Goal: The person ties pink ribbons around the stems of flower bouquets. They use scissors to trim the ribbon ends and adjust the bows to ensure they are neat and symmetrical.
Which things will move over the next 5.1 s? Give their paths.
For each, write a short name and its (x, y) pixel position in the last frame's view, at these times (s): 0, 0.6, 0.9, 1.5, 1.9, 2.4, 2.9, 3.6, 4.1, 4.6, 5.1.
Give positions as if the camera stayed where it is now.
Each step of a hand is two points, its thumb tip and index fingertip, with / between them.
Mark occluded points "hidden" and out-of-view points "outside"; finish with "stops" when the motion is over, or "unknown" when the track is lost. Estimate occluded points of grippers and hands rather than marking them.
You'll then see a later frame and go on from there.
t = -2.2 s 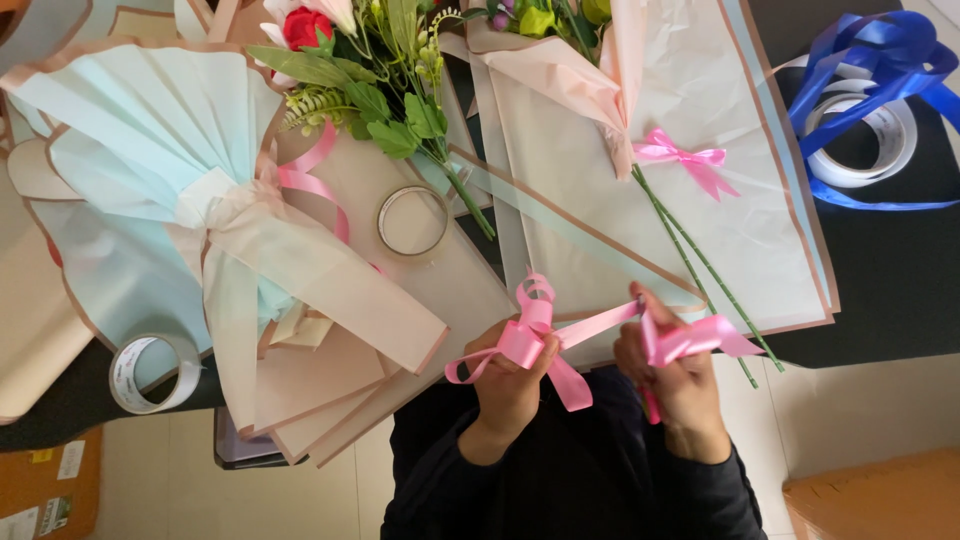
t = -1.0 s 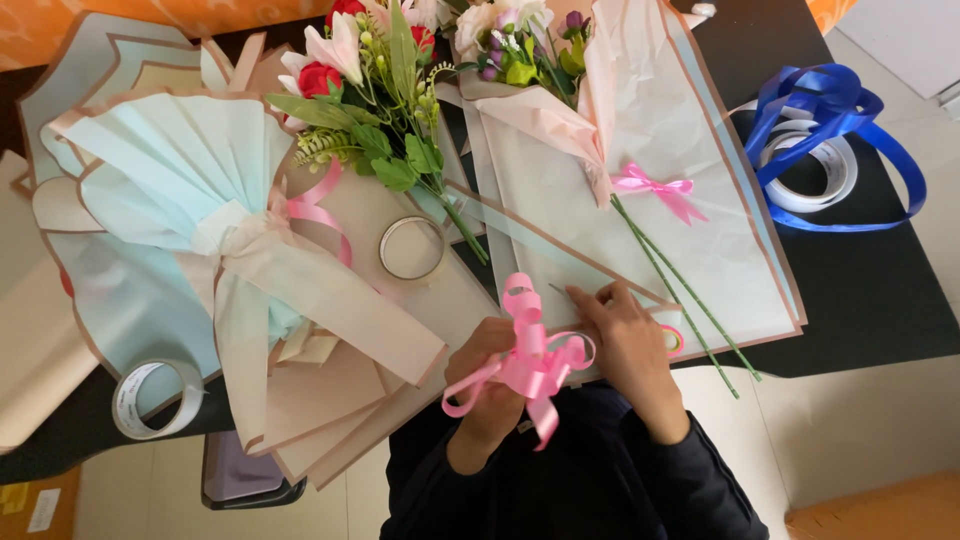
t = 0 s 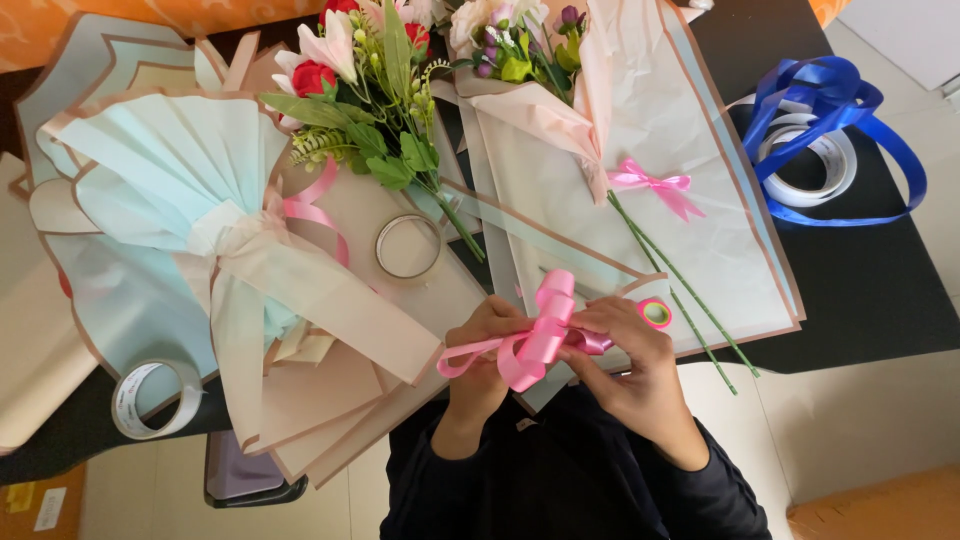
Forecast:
large pink ribbon bow with curled tails: (537, 339) (506, 369) (523, 347) (525, 305) (523, 288) (515, 276) (479, 255) (501, 263) (513, 264) (505, 261) (503, 262)
left hand: (535, 340)/(535, 323) (533, 374)/(507, 318) (501, 332)/(519, 314) (531, 310)/(533, 308) (520, 294)/(524, 286) (516, 280)/(519, 261) (463, 256)/(470, 239) (495, 270)/(492, 241) (505, 268)/(508, 248) (499, 264)/(500, 248) (489, 265)/(483, 258)
right hand: (551, 358)/(564, 322) (550, 379)/(555, 367) (572, 366)/(582, 366) (583, 334)/(592, 304) (571, 315)/(584, 269) (538, 322)/(537, 269) (589, 329)/(540, 316) (603, 319)/(583, 294) (556, 274)/(550, 256) (550, 294)/(531, 279) (577, 273)/(539, 270)

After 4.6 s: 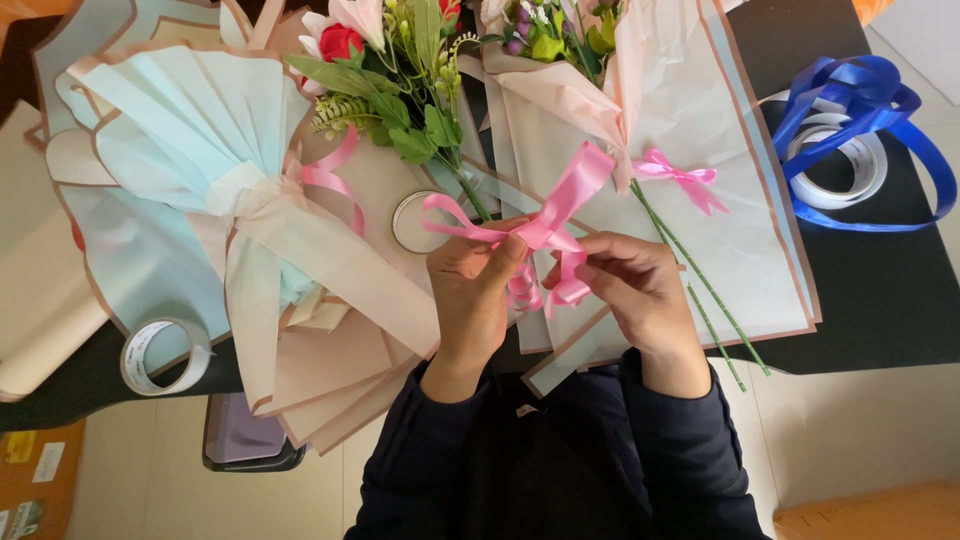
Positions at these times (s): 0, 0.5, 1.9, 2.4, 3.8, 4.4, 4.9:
large pink ribbon bow with curled tails: (533, 235) (532, 236) (499, 254) (479, 251) (496, 268) (484, 262) (470, 254)
left hand: (527, 238)/(528, 223) (519, 238)/(512, 231) (475, 259)/(482, 250) (454, 259)/(457, 247) (476, 270)/(471, 267) (468, 265)/(460, 258) (459, 257)/(453, 249)
right hand: (576, 272)/(558, 256) (607, 252)/(566, 247) (602, 266)/(566, 279) (587, 285)/(563, 291) (551, 301)/(568, 259) (591, 307)/(556, 266) (570, 318)/(562, 309)

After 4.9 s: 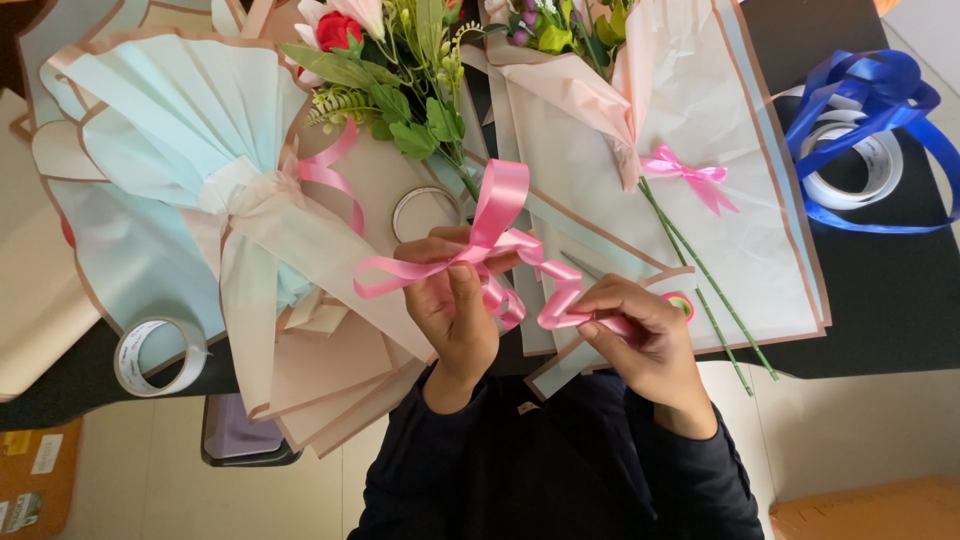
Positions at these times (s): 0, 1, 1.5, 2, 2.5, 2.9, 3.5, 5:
large pink ribbon bow with curled tails: (475, 258) (472, 259) (509, 273) (528, 279) (523, 300) (512, 295) (500, 295) (497, 296)
left hand: (465, 263)/(458, 254) (458, 262)/(452, 255) (490, 279)/(492, 261) (505, 283)/(503, 275) (568, 299)/(546, 257) (558, 286)/(539, 251) (545, 276)/(526, 245) (534, 272)/(505, 250)
right hand: (577, 325)/(569, 315) (608, 352)/(604, 327) (665, 318)/(664, 311) (570, 301)/(579, 278) (566, 310)/(586, 279) (563, 316)/(585, 278) (592, 309)/(605, 277) (580, 310)/(600, 274)

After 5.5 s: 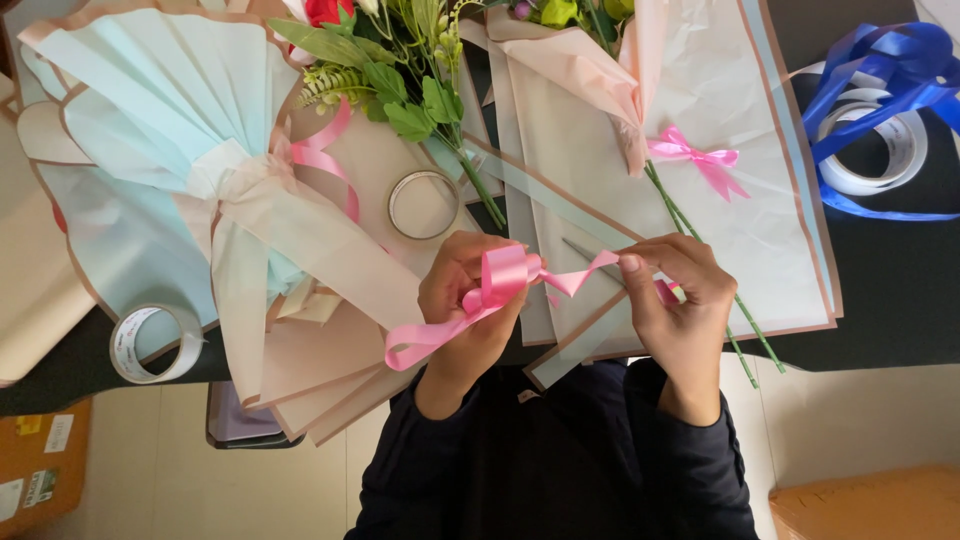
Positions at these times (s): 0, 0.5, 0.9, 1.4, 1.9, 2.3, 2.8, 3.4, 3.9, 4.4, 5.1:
left hand: (533, 277)/(508, 256) (523, 284)/(514, 259) (531, 281)/(520, 253) (525, 283)/(511, 255) (515, 267)/(512, 252) (528, 270)/(506, 250) (556, 317)/(529, 224) (550, 296)/(533, 244) (549, 292)/(528, 242) (545, 294)/(521, 242) (547, 295)/(522, 249)
right hand: (623, 247)/(615, 264) (593, 293)/(591, 317) (582, 300)/(571, 297) (582, 294)/(565, 293) (615, 271)/(595, 238) (556, 288)/(562, 271) (576, 284)/(567, 269) (574, 303)/(580, 271) (569, 330)/(557, 307) (564, 331)/(582, 322) (609, 289)/(625, 287)

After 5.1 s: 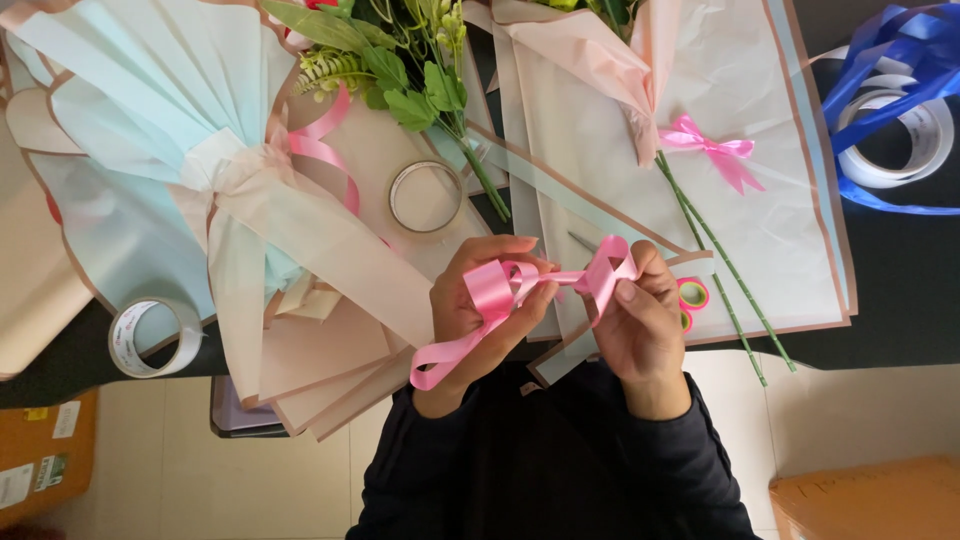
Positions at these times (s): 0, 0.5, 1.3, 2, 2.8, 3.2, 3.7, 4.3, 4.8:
large pink ribbon bow with curled tails: (501, 303) (493, 303) (487, 306) (480, 305) (484, 306) (485, 306) (481, 307) stops
left hand: (554, 294)/(529, 246) (545, 295)/(523, 248) (549, 298)/(523, 247) (537, 302)/(511, 255) (536, 301)/(511, 256) (534, 297)/(510, 256) (536, 297)/(513, 259) (537, 302)/(512, 262) (532, 300)/(506, 263)
right hand: (618, 286)/(634, 284) (603, 274)/(606, 265) (573, 287)/(585, 270) (594, 274)/(616, 270) (580, 290)/(595, 290) (586, 299)/(594, 301) (601, 293)/(588, 292) (586, 275)/(614, 262) (555, 289)/(573, 267)

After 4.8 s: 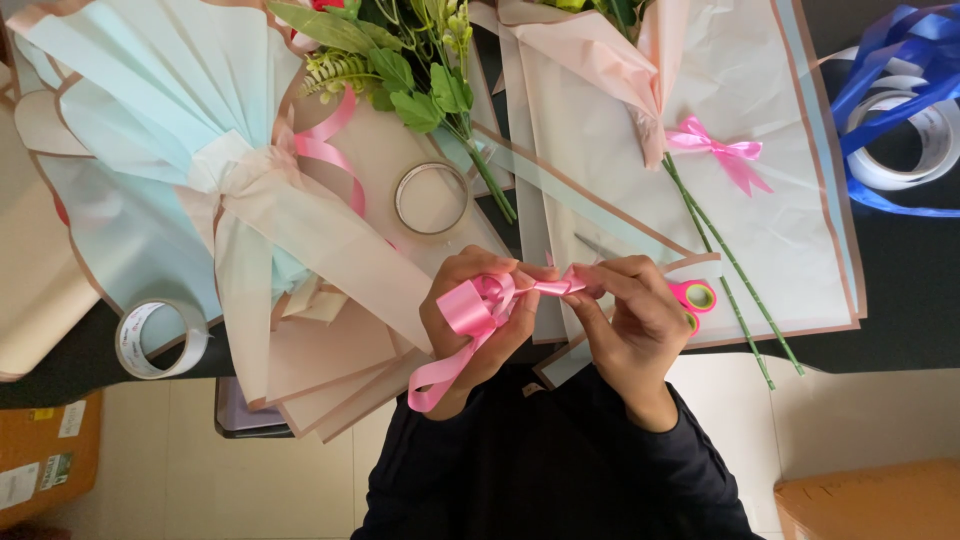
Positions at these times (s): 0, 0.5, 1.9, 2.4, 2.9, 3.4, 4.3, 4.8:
left hand: (538, 302)/(513, 265) (534, 304)/(508, 270) (527, 300)/(497, 274) stops
right hand: (561, 291)/(580, 269) (561, 297)/(567, 279) (604, 276)/(605, 272) (593, 291)/(601, 258) (580, 278)/(596, 258) (593, 291)/(597, 268) (610, 308)/(604, 282) (624, 282)/(647, 237)

